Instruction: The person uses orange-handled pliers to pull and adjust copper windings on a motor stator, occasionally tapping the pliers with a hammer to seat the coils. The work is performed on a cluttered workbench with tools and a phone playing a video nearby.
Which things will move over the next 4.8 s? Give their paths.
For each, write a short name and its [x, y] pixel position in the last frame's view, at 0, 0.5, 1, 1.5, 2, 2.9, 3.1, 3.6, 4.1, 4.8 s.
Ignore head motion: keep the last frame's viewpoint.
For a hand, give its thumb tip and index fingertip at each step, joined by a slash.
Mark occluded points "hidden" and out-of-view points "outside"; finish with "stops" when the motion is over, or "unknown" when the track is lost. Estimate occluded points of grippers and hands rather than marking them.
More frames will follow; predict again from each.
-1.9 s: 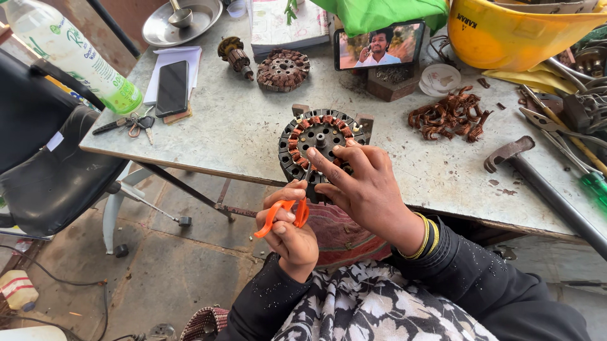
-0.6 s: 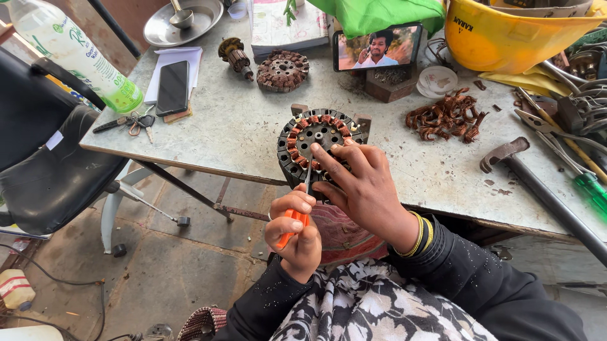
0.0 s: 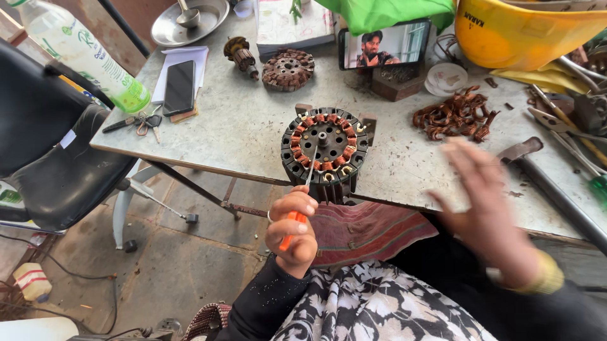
orange-handled scissors: [303, 201] [279, 208] [285, 202] [293, 193] [301, 189] [297, 187] [298, 188] [291, 192] [283, 190] [290, 180]
claw hammer: [556, 194] [557, 201] [568, 180] [381, 156] [382, 156] [386, 159] [434, 148] [568, 194] [556, 188] [564, 196]
left hand: [303, 255]/[302, 224] [248, 262]/[265, 227] [233, 263]/[270, 217] [250, 250]/[285, 202] [262, 239]/[296, 195] [271, 232]/[301, 191] [299, 217]/[300, 196] [260, 220]/[272, 206] [250, 211]/[253, 193] [255, 193]/[262, 181]
right hand: [427, 196]/[447, 150] [554, 209]/[571, 202] [559, 197]/[564, 170] [383, 175]/[365, 137] [389, 166]/[362, 130] [387, 172]/[368, 135] [425, 166]/[425, 121] [559, 199]/[565, 171] [558, 197]/[550, 177] [346, 187]/[339, 139]

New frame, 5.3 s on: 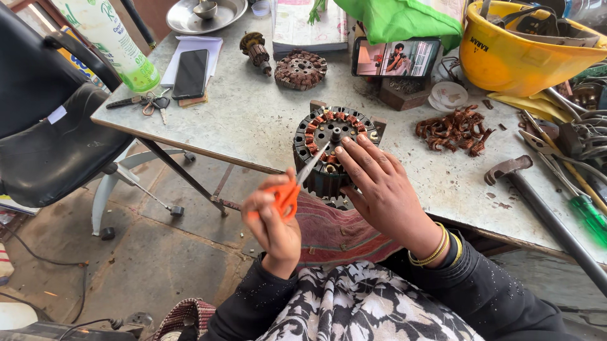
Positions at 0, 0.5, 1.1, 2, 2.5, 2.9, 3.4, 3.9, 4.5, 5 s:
orange-handled scissors: [294, 185] [287, 190] [286, 191] [285, 188] [280, 193] [273, 189] [274, 185] [275, 183] [276, 185] [302, 195]
left hand: [267, 207]/[271, 195] [264, 214]/[268, 203] [268, 214]/[272, 199] [256, 207]/[257, 194] [267, 212]/[268, 197] [253, 208]/[253, 192] [255, 206]/[254, 189] [255, 205]/[255, 185] [256, 205]/[256, 187] [295, 215]/[290, 205]
right hand: [344, 191]/[340, 148] [345, 192]/[341, 149] [347, 193]/[343, 150] [342, 196]/[337, 153] [335, 196]/[330, 153] [333, 196]/[330, 150] [322, 170]/[333, 165] [326, 165]/[334, 157] [334, 167]/[340, 159] [345, 167]/[344, 150]

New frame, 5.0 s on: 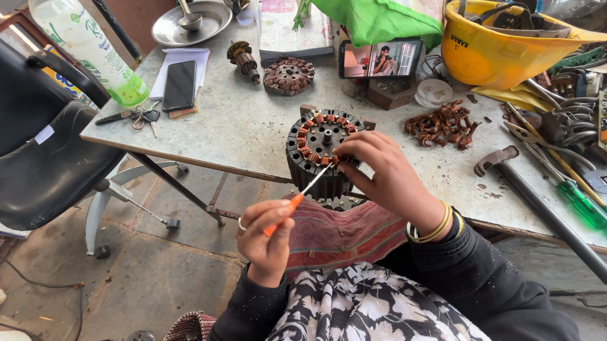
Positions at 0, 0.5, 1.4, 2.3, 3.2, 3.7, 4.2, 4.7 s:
orange-handled scissors: [298, 199] [312, 211] [293, 205] [311, 214] [320, 215] [315, 217] stops
left hand: [293, 219]/[286, 209] [313, 239]/[297, 232] [296, 235]/[295, 217] [322, 236]/[318, 232] [324, 240]/[330, 233] [326, 241]/[320, 229] [332, 243]/[334, 235] [332, 237]/[337, 233]
right hand: [339, 168]/[337, 151] [333, 177]/[326, 164] [331, 175]/[326, 151] [332, 180]/[325, 157] [333, 184]/[325, 167] [334, 181]/[323, 167] [331, 184]/[329, 150] [330, 184]/[330, 148]

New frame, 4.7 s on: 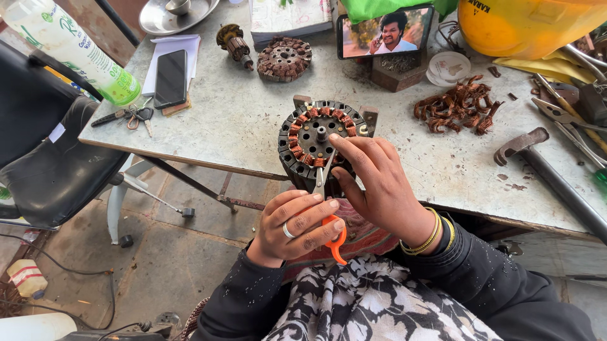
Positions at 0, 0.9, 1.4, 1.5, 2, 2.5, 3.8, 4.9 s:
orange-handled scissors: [322, 204] [320, 202] [327, 203] [325, 204] [310, 210] [322, 199] [328, 208] [292, 221]
left hand: [341, 227]/[344, 224] [344, 244]/[334, 208] [362, 246]/[355, 214] [351, 244]/[346, 214] [314, 245]/[313, 213] [346, 226]/[352, 211] [356, 229]/[364, 223] [309, 239]/[317, 244]
right hand: [337, 172]/[334, 136] [337, 175]/[334, 146] [336, 180]/[338, 163] [337, 182]/[338, 166] [333, 182]/[334, 167] [334, 179]/[334, 162] [343, 189]/[341, 171] [323, 207]/[319, 173]

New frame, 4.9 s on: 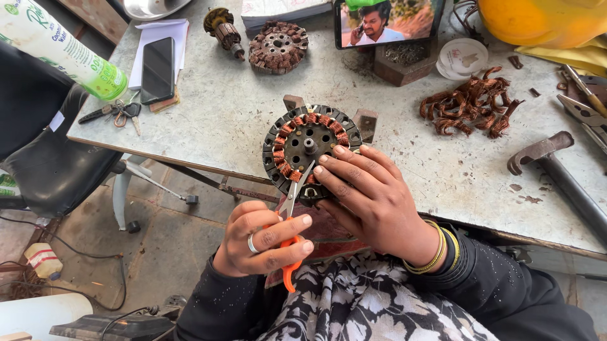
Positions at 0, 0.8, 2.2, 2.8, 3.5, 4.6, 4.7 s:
orange-handled scissors: [289, 220] [289, 199] [302, 186] [305, 174] [305, 173] [299, 174] [300, 175]
claw hammer: [576, 195] [576, 195] [592, 180] [522, 166] [408, 178] [405, 152] [424, 182]
left hand: [307, 237]/[314, 245] [290, 212]/[287, 206] [258, 245]/[289, 193] [263, 229]/[295, 178] [263, 222]/[298, 174] [268, 221]/[296, 178] [269, 223]/[296, 179]
right hand: [322, 204]/[317, 170] [331, 186]/[328, 154] [566, 177]/[600, 162] [502, 163]/[519, 118] [394, 138]/[374, 100] [397, 139]/[378, 99] [406, 135]/[396, 92]

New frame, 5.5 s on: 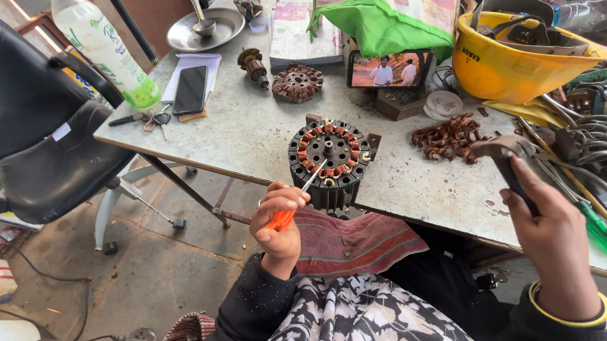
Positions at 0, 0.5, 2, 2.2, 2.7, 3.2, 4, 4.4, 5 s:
orange-handled scissors: [296, 198] [291, 197] [289, 193] [286, 194] [286, 198] [288, 188] [278, 184] [275, 184] [272, 185]
claw hammer: [529, 197] [443, 176] [561, 217] [551, 218] [556, 224] stops
left hand: [258, 235]/[293, 204] [251, 227]/[287, 203] [254, 193]/[268, 188] [251, 195]/[266, 190] [253, 204]/[269, 190] [266, 181]/[279, 182] [259, 187]/[262, 175] [251, 180]/[259, 172] [248, 179]/[257, 172]
right hand: [501, 195]/[515, 161] [420, 183]/[423, 151] [549, 223]/[553, 201] [546, 221]/[542, 199] [482, 199]/[487, 174] [344, 185]/[343, 155] [342, 188]/[346, 162] [340, 188]/[344, 160] [337, 190]/[342, 162]

